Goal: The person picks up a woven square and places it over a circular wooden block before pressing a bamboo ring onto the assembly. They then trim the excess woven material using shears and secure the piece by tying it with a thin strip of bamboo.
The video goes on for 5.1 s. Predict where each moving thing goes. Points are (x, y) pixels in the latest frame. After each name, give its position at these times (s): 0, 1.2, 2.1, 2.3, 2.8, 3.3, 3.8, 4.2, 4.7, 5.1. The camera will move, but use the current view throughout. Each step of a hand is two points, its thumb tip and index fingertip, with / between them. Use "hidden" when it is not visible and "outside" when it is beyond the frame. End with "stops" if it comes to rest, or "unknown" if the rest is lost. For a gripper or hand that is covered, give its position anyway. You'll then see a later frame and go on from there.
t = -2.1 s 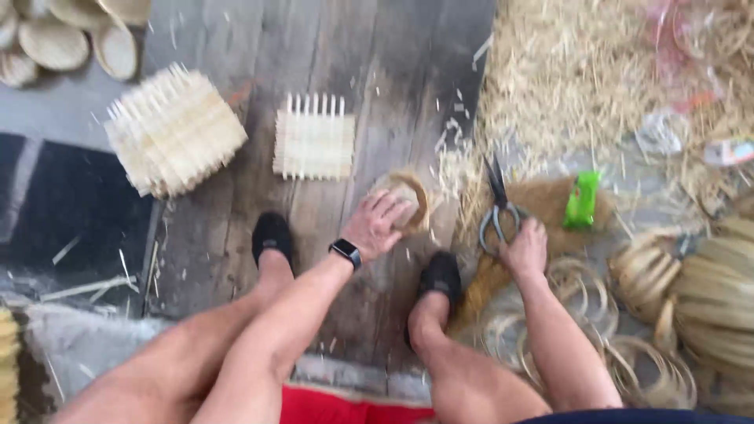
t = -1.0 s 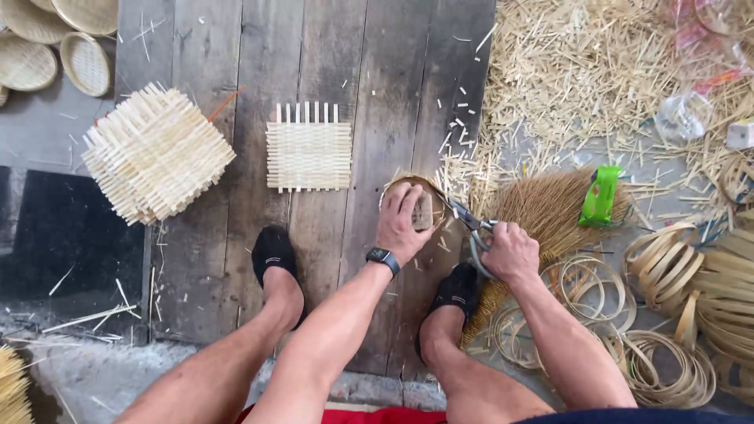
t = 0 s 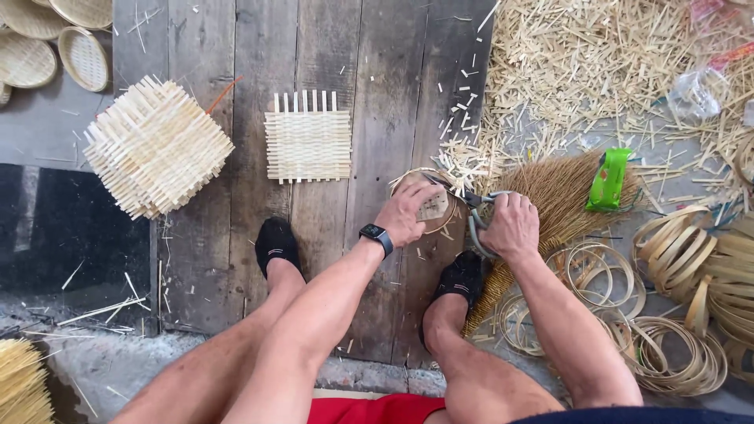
large metal shears: (471, 199) (474, 201) (478, 202) (472, 202) (475, 205) (474, 204) (478, 208) (478, 206) (506, 196) (522, 190)
round wooden block with handle: (428, 203) (419, 197) (424, 193) (425, 197) (417, 199) (420, 197) (421, 197) (420, 199) (423, 204) (427, 220)
left hand: (417, 222)/(439, 190) (434, 217)/(422, 175) (417, 211)/(424, 174) (411, 212)/(429, 178) (408, 212)/(432, 182) (433, 215)/(432, 178) (424, 220)/(431, 179) (420, 222)/(433, 182) (420, 229)/(437, 185) (427, 179)/(422, 175)
right hand: (480, 216)/(504, 207) (490, 216)/(507, 212) (491, 215)/(510, 210) (481, 219)/(501, 213) (490, 214)/(504, 216) (491, 218)/(505, 216) (490, 221)/(502, 218) (489, 219)/(505, 215) (509, 217)/(534, 215) (464, 223)/(471, 210)

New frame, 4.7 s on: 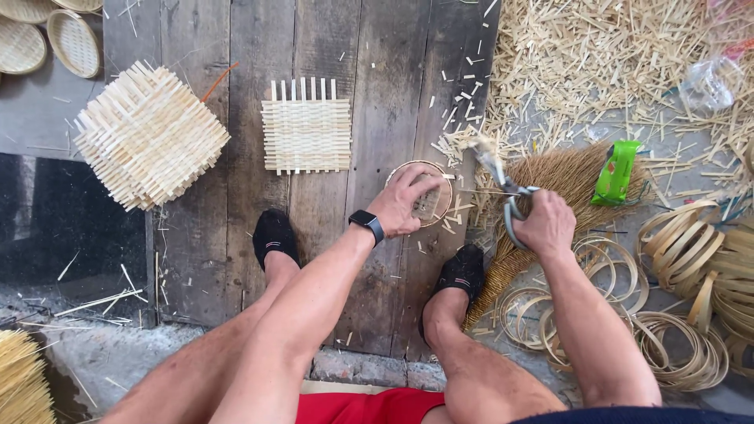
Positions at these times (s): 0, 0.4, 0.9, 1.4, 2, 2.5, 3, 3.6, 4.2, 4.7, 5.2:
large metal shears: (509, 188) (530, 180) stops
round wooden block with handle: (424, 196) (428, 212) (423, 217) (421, 208) (448, 221) (468, 234) (445, 232) (427, 215) (410, 226) hidden hidden
small round woven basket: (419, 193) (428, 205) (424, 216) (418, 209) (438, 204) (409, 217) hidden hidden hidden hidden hidden
woven bamboo square: (306, 132) (306, 132) (306, 132) (306, 132) (306, 132) (306, 132) (306, 132) (308, 133) (397, 176) (420, 205) (416, 197)
left hand: (420, 221)/(439, 177) (428, 170)/(423, 166) (418, 176)/(418, 181) (396, 211)/(402, 215) (436, 196)/(436, 188) (390, 186)/(387, 182) (416, 187)/(413, 197) (311, 142)/(260, 137) (360, 179)/(349, 164) (391, 206)/(382, 200) (409, 230)/(405, 226)
right hand: (511, 210)/(537, 208) (465, 215)/(472, 202) (452, 202)/(449, 208) (442, 221)/(437, 226) (437, 222)/(439, 219) (473, 235)/(463, 234) (459, 236)/(448, 229) (445, 219)/(445, 208) (491, 199)/(460, 197) (447, 215)/(451, 208) (446, 209)/(450, 204)

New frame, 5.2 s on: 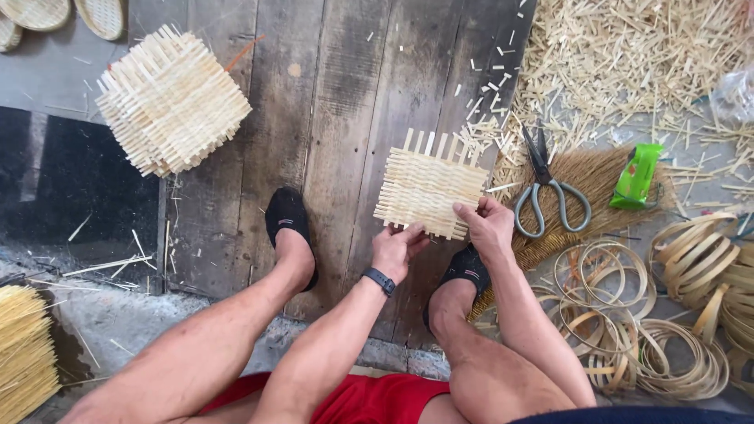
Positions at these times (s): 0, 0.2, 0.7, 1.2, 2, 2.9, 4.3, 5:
bamboo ring: hidden hidden hidden (625, 282) (745, 361) (472, 316) (474, 230) (430, 206)
left hand: (419, 225)/(415, 221) (418, 226)/(416, 225) (416, 228)/(410, 226) (441, 249)/(441, 254) (511, 264)/(509, 250) (481, 235)/(469, 260) (452, 163)/(429, 186) (399, 183)/(400, 181)
right hand: (458, 205)/(462, 201) (456, 206)/(460, 200) (583, 254)/(600, 252) (617, 299)/(621, 297) (687, 350)/(693, 349) (480, 281)/(489, 277) (531, 179)/(510, 214) (462, 206)/(469, 204)

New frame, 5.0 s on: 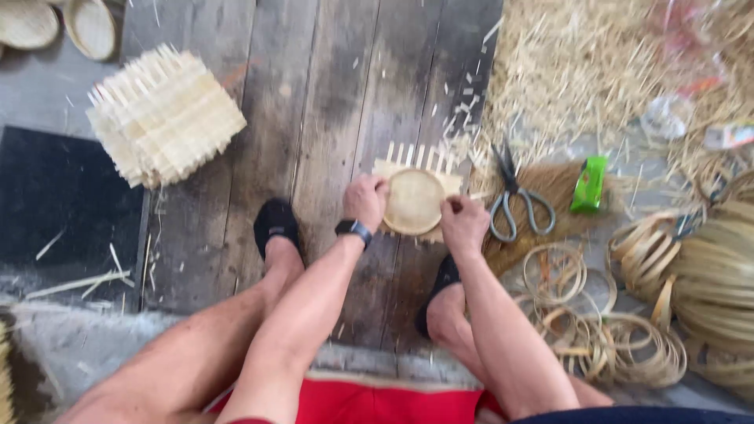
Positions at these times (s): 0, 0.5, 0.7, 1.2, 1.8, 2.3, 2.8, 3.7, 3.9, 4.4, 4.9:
bamboo ring: (413, 201) (410, 196) (409, 198) (410, 198) (423, 202) (422, 194) (419, 190) (412, 195) (413, 193) (415, 204) (398, 184)
left hand: (384, 180)/(385, 178) (381, 181)/(379, 176) (380, 182)/(378, 177) (381, 173)/(380, 168) (426, 163)/(431, 163) (426, 164)/(426, 164) (428, 155)/(423, 156) (393, 167)/(387, 165) (389, 167)/(384, 170) (397, 177)/(394, 172) (409, 214)/(409, 208)
right hand: (443, 201)/(449, 199) (440, 199)/(447, 194) (440, 197)/(447, 192) (439, 202)/(445, 197) (404, 224)/(399, 233) (406, 224)/(403, 229) (451, 184)/(457, 186) (402, 159)/(414, 163) (401, 149)/(417, 157) (590, 198)/(599, 192) (500, 221)/(527, 202)

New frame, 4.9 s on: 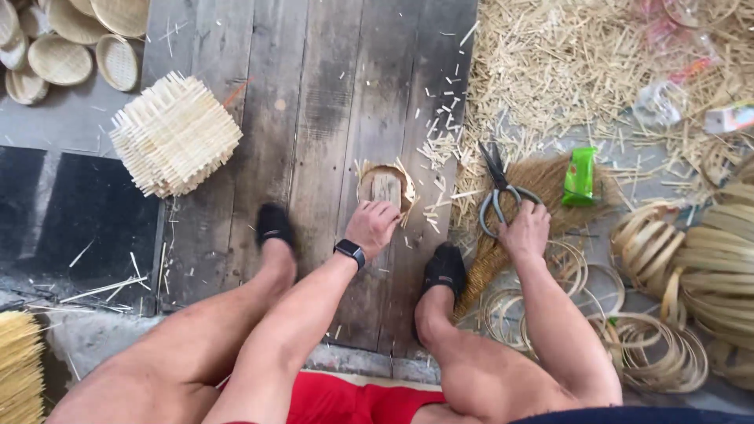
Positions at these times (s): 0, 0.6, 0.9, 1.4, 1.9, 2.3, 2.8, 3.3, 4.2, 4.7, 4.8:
large metal shears: (501, 184) (486, 239) (453, 207) (454, 204) (460, 203) (456, 196) stops
round wooden block with handle: (386, 191) (395, 191) (403, 186) (407, 191) (408, 189) (411, 187) (411, 194) (407, 187) stops
woven bamboo square: (385, 192) (392, 189) (400, 185) (404, 188) (405, 186) (408, 185) (406, 191) (404, 184) stops
bamboo ring: (385, 193) (392, 189) (400, 185) (404, 189) (405, 187) (408, 186) (406, 191) (404, 184) stops
left hand: (398, 221)/(397, 216) (409, 206)/(403, 168) (416, 208)/(415, 170) (423, 205)/(419, 175) (424, 208)/(421, 177) (416, 208)/(415, 173) (400, 208)/(423, 184) (414, 212)/(417, 176) (408, 198)/(405, 162) (424, 198)/(421, 167) (427, 199)/(428, 168)
right hand: (499, 227)/(524, 206) (478, 244)/(504, 238) (452, 223)/(478, 212) (458, 219)/(483, 210) (468, 216)/(490, 211) (465, 210)/(485, 209) (469, 210)/(489, 207) (474, 212)/(494, 208) (476, 211)/(493, 208) (477, 210)/(492, 206) (461, 212)/(488, 202)

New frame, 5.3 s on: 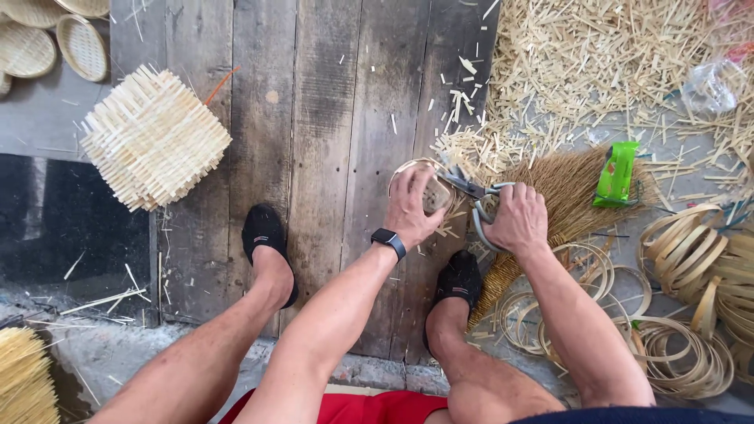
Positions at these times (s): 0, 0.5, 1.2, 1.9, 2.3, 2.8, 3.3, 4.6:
large metal shears: (476, 192) (505, 201) (503, 200) (481, 202) (482, 199) (543, 197) (511, 180) (511, 180)
round wooden block with handle: (425, 193) (427, 192) (426, 196) (432, 197) (433, 198) (432, 205) (451, 215) (434, 203)
woven bamboo square: (422, 190) (423, 191) (421, 193) (424, 195) (429, 197) (430, 203) (447, 207) (429, 205)
bamboo ring: (422, 190) (423, 191) (421, 193) (424, 195) (429, 197) (430, 203) (447, 206) (429, 205)
left hand: (440, 211)/(430, 169) (445, 209)/(419, 167) (437, 214)/(428, 169) (448, 213)/(432, 171) (443, 221)/(444, 177) (427, 184)/(410, 165) (446, 179)/(445, 174) (411, 215)/(419, 213)
right hand: (478, 212)/(511, 197) (503, 218)/(530, 209) (502, 217)/(522, 222) (483, 221)/(511, 216) (491, 220)/(520, 209) (534, 218)/(570, 217) (479, 205)/(486, 195) (453, 220)/(450, 219)

